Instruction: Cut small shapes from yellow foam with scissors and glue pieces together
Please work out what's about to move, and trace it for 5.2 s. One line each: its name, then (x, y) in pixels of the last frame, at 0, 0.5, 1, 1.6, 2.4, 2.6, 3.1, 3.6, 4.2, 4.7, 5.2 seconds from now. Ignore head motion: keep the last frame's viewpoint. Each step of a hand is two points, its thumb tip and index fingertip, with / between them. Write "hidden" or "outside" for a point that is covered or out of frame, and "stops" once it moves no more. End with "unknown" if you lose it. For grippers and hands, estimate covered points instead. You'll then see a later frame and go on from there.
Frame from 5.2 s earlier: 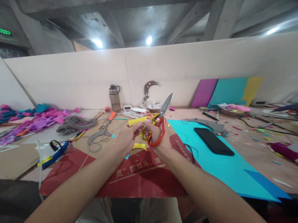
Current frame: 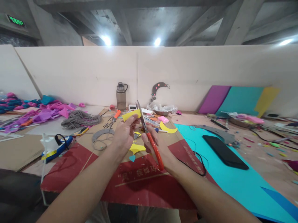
red and yellow handled scissors: (148, 133) (148, 133) (148, 133) (148, 133) (162, 124) (166, 123) (165, 124) (160, 123) (152, 127) (148, 131) (148, 132)
yellow foam strip: (131, 115) (130, 114) (129, 113) (129, 113) (134, 116) (144, 123) (147, 124) (150, 127) (135, 118) (132, 119) (132, 119)
left hand: (137, 115)/(136, 116) (137, 115)/(136, 116) (136, 114)/(134, 114) (135, 114)/(133, 114) (138, 116)/(137, 116) (151, 124)/(150, 122) (153, 126)/(152, 124) (151, 127)/(149, 129) (137, 117)/(134, 118) (135, 117)/(132, 118) (135, 118)/(132, 121)
right hand: (140, 134)/(138, 128) (139, 136)/(138, 126) (139, 137)/(139, 131) (140, 138)/(139, 131) (147, 129)/(152, 120) (152, 126)/(158, 117) (154, 126)/(158, 118) (152, 130)/(155, 119) (144, 133)/(143, 125) (144, 135)/(141, 136) (145, 136)/(141, 135)

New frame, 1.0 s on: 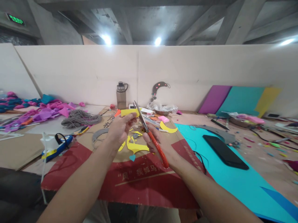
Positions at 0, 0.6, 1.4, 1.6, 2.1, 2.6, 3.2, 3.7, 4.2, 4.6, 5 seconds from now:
red and yellow handled scissors: (149, 133) (149, 133) (163, 124) (166, 122) (165, 123) (160, 123) (152, 127) (149, 131) stops
yellow foam strip: (129, 112) (129, 113) (134, 115) (145, 122) (147, 124) (150, 126) (135, 117) (133, 118) stops
left hand: (136, 114)/(135, 113) (135, 114)/(134, 113) (139, 115)/(137, 116) (151, 123)/(151, 121) (153, 126)/(153, 124) (151, 127)/(149, 128) (137, 116)/(134, 118) (135, 117)/(132, 118) (135, 118)/(132, 120) stops
right hand: (140, 137)/(140, 131) (140, 137)/(139, 130) (147, 128)/(153, 120) (152, 125)/(158, 116) (155, 126)/(158, 118) (152, 130)/(155, 118) (145, 132)/(144, 124) (145, 135)/(141, 136) stops

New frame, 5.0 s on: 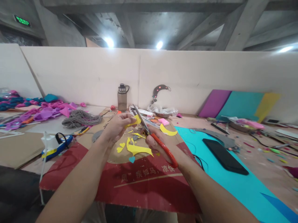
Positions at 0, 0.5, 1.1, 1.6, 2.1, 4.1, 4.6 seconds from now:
red and yellow handled scissors: (149, 133) (150, 132) (150, 133) (149, 133) (149, 133) (164, 124) (165, 125)
yellow foam strip: (134, 121) (137, 121) (138, 122) (138, 122) (137, 121) (149, 129) (146, 126)
right hand: (147, 137)/(141, 135) (147, 135)/(143, 135) (145, 136)/(139, 131) (143, 137)/(140, 129) (140, 140)/(140, 129) (154, 127)/(158, 121) (155, 126)/(158, 121)

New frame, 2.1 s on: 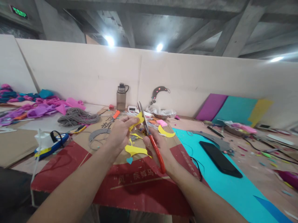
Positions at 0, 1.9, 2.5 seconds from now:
red and yellow handled scissors: (149, 134) (164, 125) (165, 126)
yellow foam strip: (137, 121) (148, 129) (146, 127)
right hand: (140, 140)/(139, 129) (154, 128)/(157, 122) (155, 127)/(158, 122)

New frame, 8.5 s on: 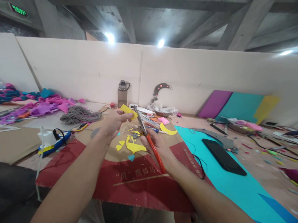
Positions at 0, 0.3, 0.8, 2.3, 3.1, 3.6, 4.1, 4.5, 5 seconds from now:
red and yellow handled scissors: (147, 135) (146, 136) (151, 130) (147, 135) (155, 128) (165, 121) (167, 122) (169, 122) (170, 122)
yellow foam strip: (129, 111) (128, 112) (131, 113) (135, 117) (134, 115) (146, 123) (153, 121) stops
left hand: (134, 114)/(133, 115) (132, 115)/(130, 114) (136, 114)/(134, 115) (140, 117)/(140, 119) (140, 116)/(139, 117) (153, 128)/(151, 130) (155, 124)/(153, 128) (155, 127)/(150, 130) (155, 127)/(152, 128)
right hand: (138, 139)/(138, 133) (138, 139)/(137, 134) (144, 132)/(142, 127) (140, 135)/(139, 125) (146, 130)/(144, 129) (152, 126)/(159, 118) unknown

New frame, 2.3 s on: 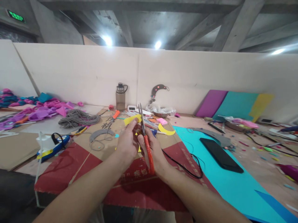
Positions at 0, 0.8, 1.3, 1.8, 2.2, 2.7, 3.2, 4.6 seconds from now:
red and yellow handled scissors: (145, 136) (152, 129) (161, 123) (164, 123) (165, 123) (166, 123) (167, 124) (155, 127)
yellow foam strip: (132, 120) (131, 117) (143, 125) (150, 123) (149, 123) (149, 122) (148, 122) (136, 114)
left hand: (137, 119)/(137, 121) (137, 118)/(136, 119) (150, 129)/(148, 131) (152, 126)/(150, 129) (152, 129)/(147, 132) (152, 129)/(149, 130) (152, 128)/(149, 130) (140, 119)/(138, 120)
right hand: (137, 137)/(136, 127) (143, 132)/(142, 130) (149, 128)/(156, 119) unknown

